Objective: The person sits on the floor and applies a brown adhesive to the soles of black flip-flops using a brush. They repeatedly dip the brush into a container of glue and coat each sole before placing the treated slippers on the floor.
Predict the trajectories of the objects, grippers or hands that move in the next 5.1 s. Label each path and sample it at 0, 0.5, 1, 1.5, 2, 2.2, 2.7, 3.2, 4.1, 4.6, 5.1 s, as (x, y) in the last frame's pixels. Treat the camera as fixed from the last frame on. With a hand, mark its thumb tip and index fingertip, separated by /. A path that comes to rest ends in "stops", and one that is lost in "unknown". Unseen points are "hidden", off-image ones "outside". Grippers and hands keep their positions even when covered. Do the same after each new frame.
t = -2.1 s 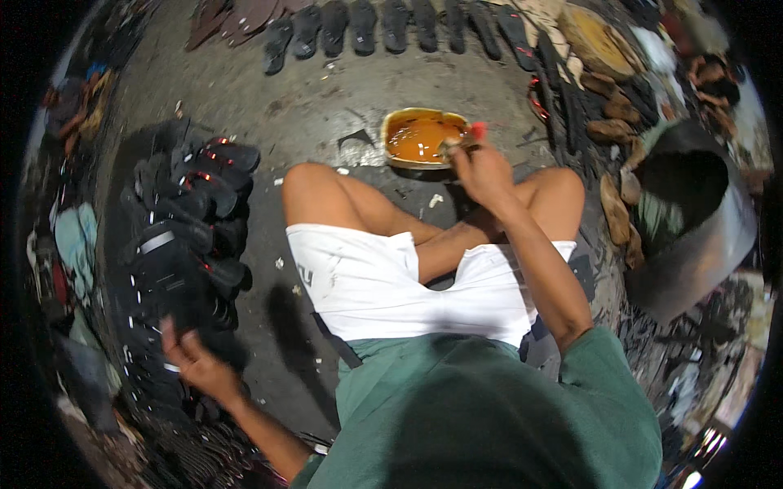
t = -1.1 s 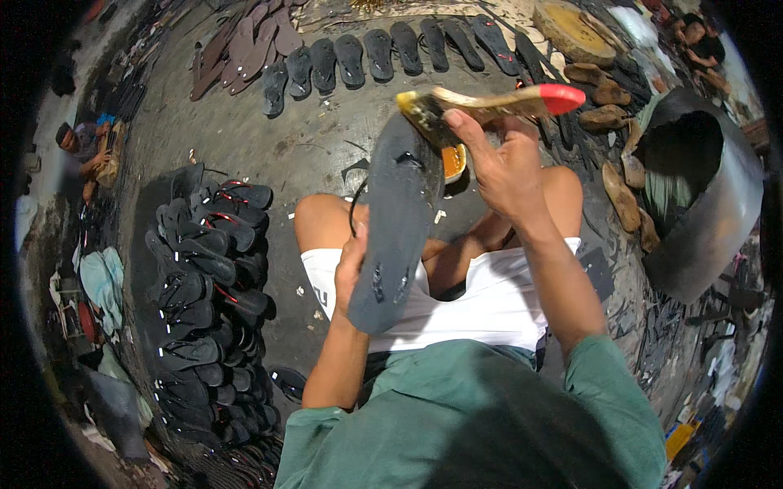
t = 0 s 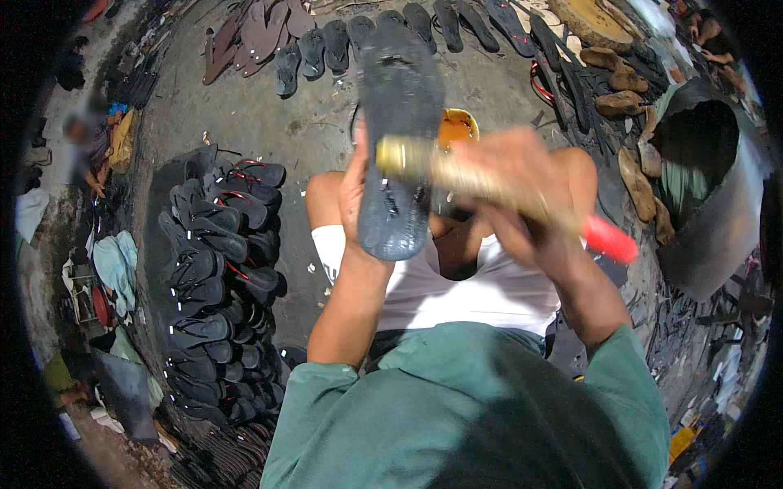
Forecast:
wooden glue brush with red tip: (495, 189) (453, 250) (490, 148) (506, 221) (623, 151) (573, 112) (450, 114) (483, 135) (515, 82) (482, 98) (520, 55)
black flip-flop: (398, 137) (394, 130) (401, 131) (474, 75) (517, 84) stops
black flip-flop: hidden hidden hidden hidden hidden hidden hidden (195, 392) (321, 214) (398, 173) (421, 189)
left hand: (354, 139)/(393, 119) (359, 135)/(399, 113) (353, 147)/(384, 124) (436, 70)/(459, 63) (507, 77)/(504, 86) (491, 75)/(489, 82) (188, 338)/(184, 346) (189, 402)/(193, 410) (330, 230)/(318, 212) (359, 180)/(404, 165) (370, 190)/(402, 168)
right hand: (445, 223)/(433, 199) (424, 251)/(414, 228) (470, 155)/(456, 136) (497, 206)/(496, 175) (617, 153)/(617, 148) (567, 118)/(568, 117) (443, 121)/(448, 103) (479, 138)/(485, 135) (521, 74)/(497, 78) (459, 96)/(450, 90) (483, 71)/(483, 60)

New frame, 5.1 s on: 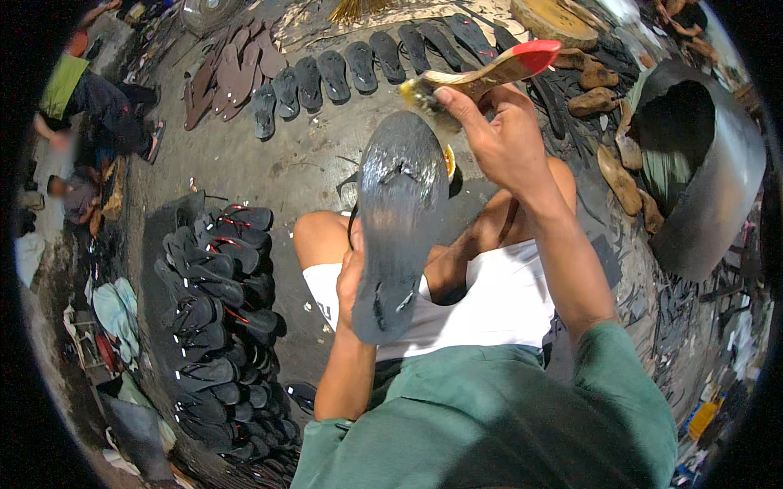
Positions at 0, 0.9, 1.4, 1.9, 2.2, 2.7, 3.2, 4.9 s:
wooden glue brush with red tip: (477, 83) (439, 240) (498, 209) (445, 292) (465, 51) (482, 258) (586, 141) (450, 153)
black flip-flop: (398, 226) (343, 199) (375, 184) (371, 176) (413, 210) (383, 135) (425, 85) (450, 95)
left hand: (349, 234)/(378, 207) (307, 210)/(343, 185) (331, 178)/(377, 156) (335, 174)/(369, 144) (368, 213)/(391, 177) (338, 145)/(378, 130) (410, 76)/(421, 83) (334, 333)/(320, 331)
right hand: (441, 107)/(442, 93) (413, 255)/(402, 234) (432, 239)/(419, 212) (417, 293)/(402, 270) (439, 88)/(440, 70) (441, 255)/(434, 231) (571, 141)/(566, 137) (438, 166)/(450, 162)

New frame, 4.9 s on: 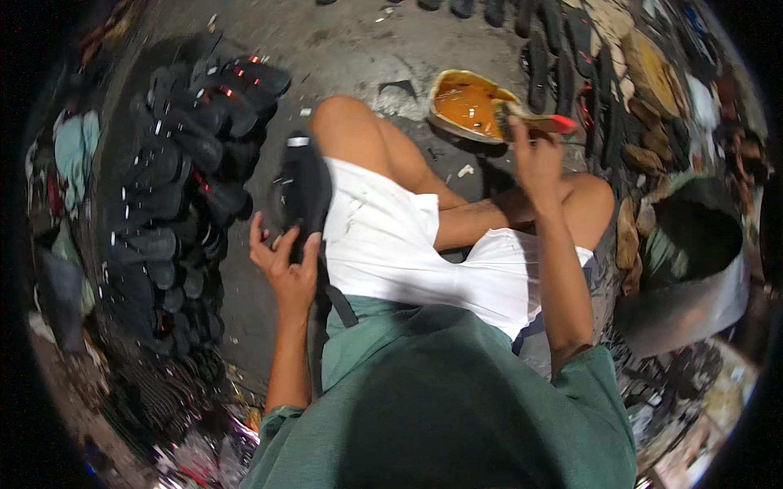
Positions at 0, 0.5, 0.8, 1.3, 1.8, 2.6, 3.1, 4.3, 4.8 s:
wooden glue brush with red tip: (529, 121) (562, 122) (593, 125) (589, 147) (528, 284) (621, 139) (545, 265) (615, 190) (588, 184)
black flip-flop: (301, 196) (325, 172) (425, 182) (414, 159) (444, 112) (451, 107) (414, 56) (521, 19) (521, 46)
left hand: (312, 238)/(297, 230) (330, 174)/(335, 155) (406, 164)/(449, 163) (386, 139)/(437, 138) (446, 86)/(507, 103) (432, 84)/(495, 93) (417, 47)/(463, 41) (524, 2)/(529, 12) (588, 36)/(587, 42)
right hand: (514, 126)/(519, 128) (563, 119)/(534, 103) (554, 132)/(546, 114) (556, 146)/(563, 129) (506, 255)/(506, 234) (598, 129)/(598, 112) (522, 242)/(527, 231) (612, 190)/(608, 182) (586, 178)/(584, 178)

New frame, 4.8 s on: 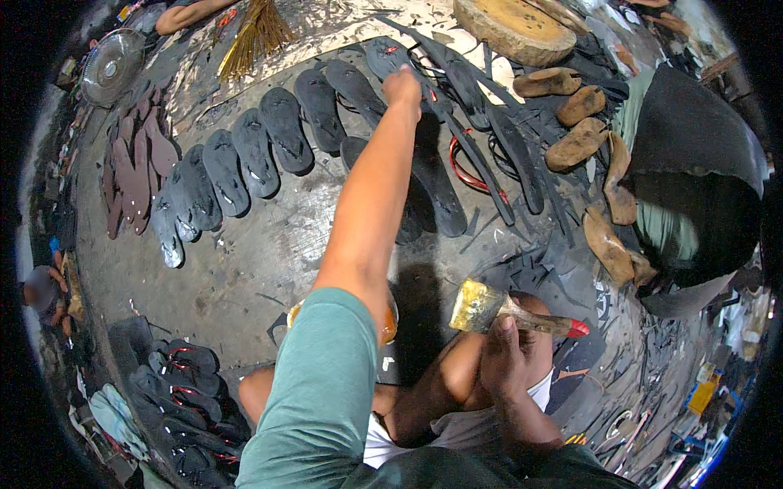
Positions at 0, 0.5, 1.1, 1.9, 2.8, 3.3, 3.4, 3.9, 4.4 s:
wooden glue brush with red tip: (511, 314) (424, 305) (370, 313) (382, 366) outside outside outside outside outside
black flip-flop: hidden hidden outside (273, 433) (328, 479) (241, 475) (269, 478) (282, 473) outside
left hand: (408, 62)/(415, 68) (179, 386)/(180, 374) outside (285, 436)/(265, 421) (290, 484)/(306, 460) (216, 477)/(233, 468) (219, 477)/(237, 469) (238, 465)/(264, 456) outside/(288, 469)
right hand: (502, 319)/(506, 300) (404, 314)/(406, 292) (361, 325)/(369, 299) (369, 370)/(363, 360) outside outside outside outside outside

